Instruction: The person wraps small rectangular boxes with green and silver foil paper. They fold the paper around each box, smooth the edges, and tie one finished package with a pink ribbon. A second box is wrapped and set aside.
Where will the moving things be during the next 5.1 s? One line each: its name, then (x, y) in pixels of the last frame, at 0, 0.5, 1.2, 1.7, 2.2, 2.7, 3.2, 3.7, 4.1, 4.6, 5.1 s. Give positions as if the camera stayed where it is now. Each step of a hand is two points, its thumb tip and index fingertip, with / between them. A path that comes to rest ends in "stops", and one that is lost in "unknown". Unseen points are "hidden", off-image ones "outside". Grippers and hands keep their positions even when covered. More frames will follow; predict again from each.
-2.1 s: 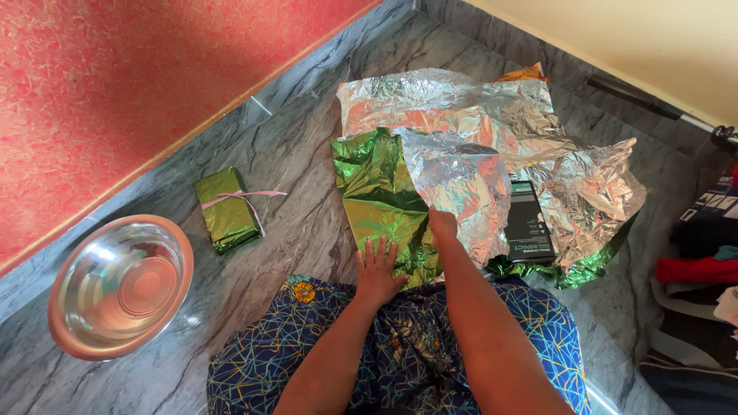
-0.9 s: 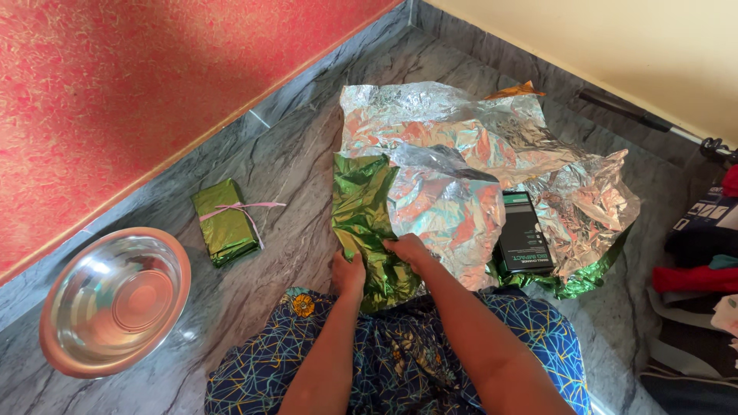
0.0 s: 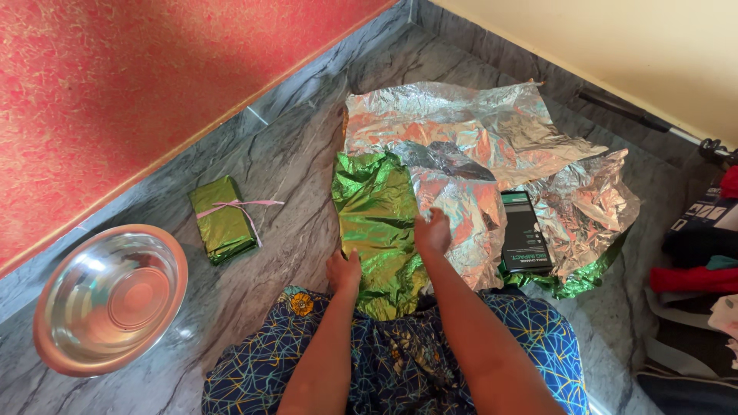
green and silver foil sheet: (409, 228) (409, 227) (410, 226) (404, 226) (406, 224) (389, 216) (374, 227) (372, 226) (371, 229) (381, 224) (382, 225)
left hand: (355, 249)/(339, 251) (353, 250)/(340, 253) (368, 248)/(351, 253) (370, 244)/(358, 237) (375, 247)/(368, 235) (353, 223)/(328, 211) (330, 225)/(328, 233) (334, 231)/(322, 227) (304, 238)/(288, 236) (310, 211)/(273, 200) (326, 249)/(319, 214)
right hand: (417, 215)/(429, 211) (366, 250)/(396, 230) (379, 236)/(387, 236) (383, 225)/(382, 226) (382, 233)/(382, 222) (374, 259)/(376, 226) (378, 274)/(371, 240) (383, 277)/(370, 241) (387, 277)/(371, 247) (404, 270)/(387, 241) (411, 266)/(390, 238)

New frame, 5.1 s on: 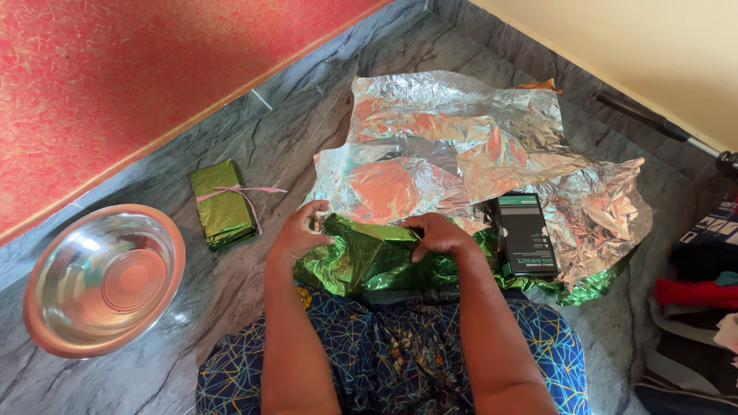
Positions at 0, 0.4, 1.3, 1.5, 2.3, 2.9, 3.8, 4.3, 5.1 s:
green and silver foil sheet: (390, 219) (390, 220) (389, 220) (387, 221) (368, 222) (368, 227) (362, 226) stops
left hand: (331, 241)/(326, 205) (314, 214)/(313, 209) (395, 263)/(403, 215) (391, 268)/(391, 215) (363, 262)/(360, 226) (363, 257)/(366, 226) (341, 255)/(339, 222) (343, 255)/(341, 223) (348, 260)/(344, 225)
right hand: (417, 263)/(397, 233) (417, 264)/(398, 235) (416, 261)/(402, 230) (410, 265)/(395, 236) (424, 257)/(418, 224) (411, 246)/(411, 231) (469, 193)/(452, 197) (451, 208)/(454, 193) (412, 268)/(405, 212)

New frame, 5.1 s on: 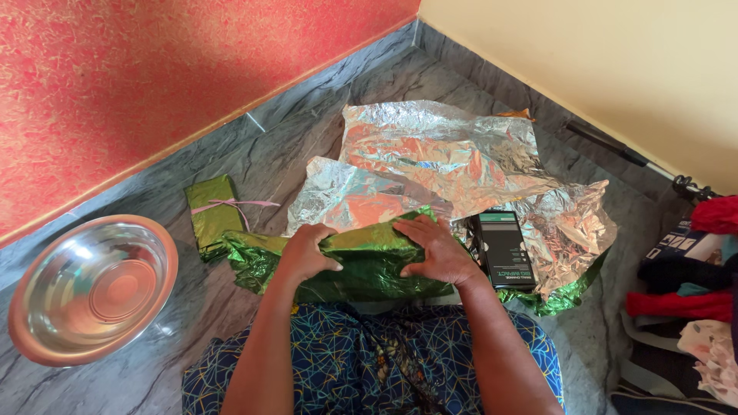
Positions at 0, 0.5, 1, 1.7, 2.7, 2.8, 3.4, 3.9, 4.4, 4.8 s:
green and silver foil sheet: (352, 236) (356, 238) (366, 254) (359, 232) (336, 192) (328, 183) (333, 189) (333, 197) (357, 203) (360, 204)
left hand: (339, 270)/(336, 236) (338, 273)/(338, 240) (336, 248)/(330, 223) (360, 230)/(356, 252) (344, 229)/(345, 216) (348, 233)/(346, 219) (344, 230)/(335, 216) (355, 238)/(348, 222) (359, 241)/(360, 225) (362, 244)/(366, 228)
right hand: (401, 277)/(394, 224) (403, 274)/(397, 245) (420, 242)/(424, 221) (432, 215)/(432, 213) (406, 233)/(400, 220) (406, 233)/(400, 221) (406, 224)/(427, 197) (387, 244)/(396, 216) (395, 244)/(392, 228) (400, 248)/(392, 231)

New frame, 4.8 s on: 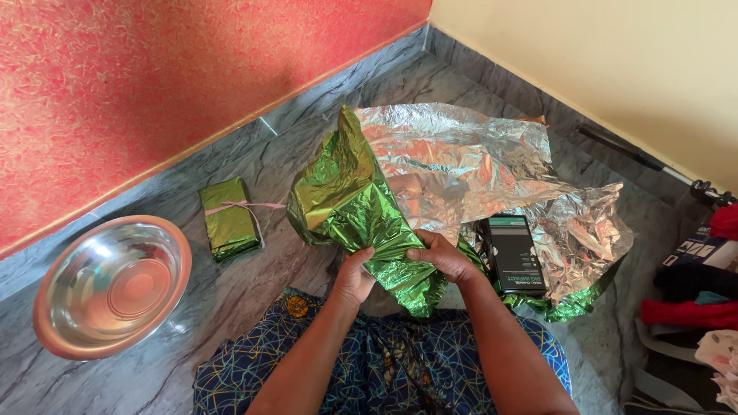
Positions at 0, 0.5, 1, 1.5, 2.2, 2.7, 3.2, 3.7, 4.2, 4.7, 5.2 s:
green and silver foil sheet: (369, 210) (387, 194) (384, 212) (377, 214) (388, 213) (383, 212) (383, 216) (378, 216) (376, 214) (377, 211) (382, 214)
left hand: (371, 249)/(374, 234) (383, 252)/(384, 228) (380, 265)/(386, 269) (396, 271)/(391, 256) (362, 268)/(351, 243) (311, 242)/(313, 236) (281, 213)/(281, 195) (391, 280)/(399, 238) (387, 273)/(398, 238) (393, 270)/(397, 242) (375, 275)/(383, 253)
right hand: (408, 254)/(400, 237) (427, 262)/(424, 231) (405, 272)/(407, 243) (403, 274)/(402, 247) (411, 278)/(409, 250) (410, 278)/(408, 252) (410, 278)/(407, 250) (407, 277)/(407, 249) (432, 280)/(429, 247) (417, 277)/(415, 247) (420, 278)/(414, 259)

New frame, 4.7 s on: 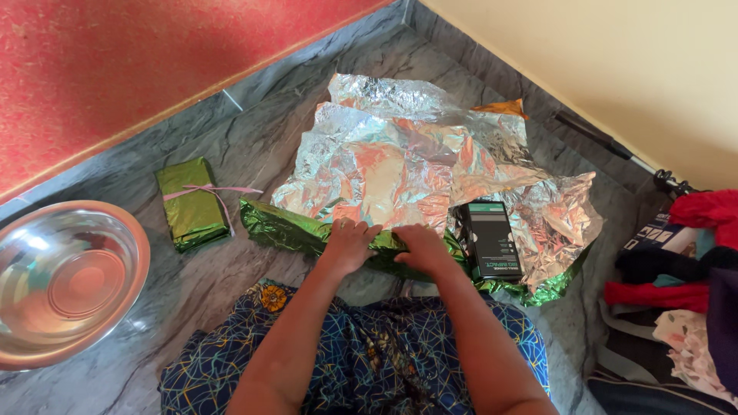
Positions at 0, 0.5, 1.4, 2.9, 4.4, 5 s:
green and silver foil sheet: (360, 194) (365, 196) (364, 216) (363, 199) stops
left hand: (374, 254)/(378, 225) (355, 259)/(363, 237) (362, 298)/(357, 268) (334, 227)/(324, 233) (352, 264)/(345, 252) (346, 260)/(340, 249)
right hand: (398, 261)/(396, 230) (401, 261)/(395, 243) (389, 299)/(391, 276) (396, 271)/(399, 256) (473, 217)/(478, 218) (488, 216)/(491, 203)

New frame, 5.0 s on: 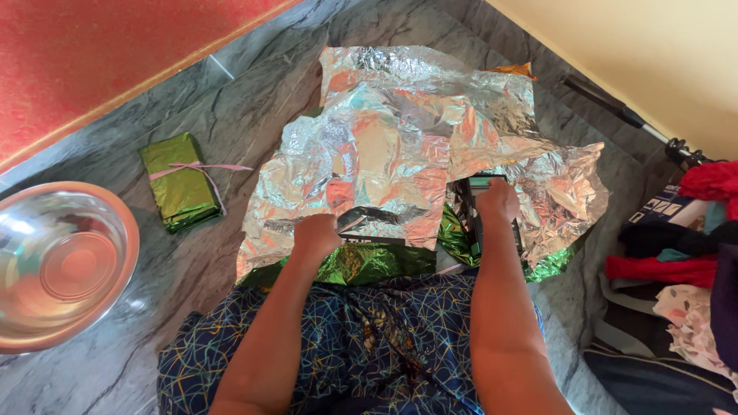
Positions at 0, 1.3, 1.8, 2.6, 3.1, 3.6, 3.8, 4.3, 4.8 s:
black box with white lettering: (369, 240) (360, 236) (359, 234) (360, 234) (361, 235) (360, 236) (360, 237) (358, 236) (357, 230)
left hand: (338, 244)/(332, 233) (317, 229)/(317, 229) (431, 307)/(443, 291) unknown
right hand: (487, 196)/(491, 182) (382, 235)/(382, 220) (381, 232)/(381, 216) stops

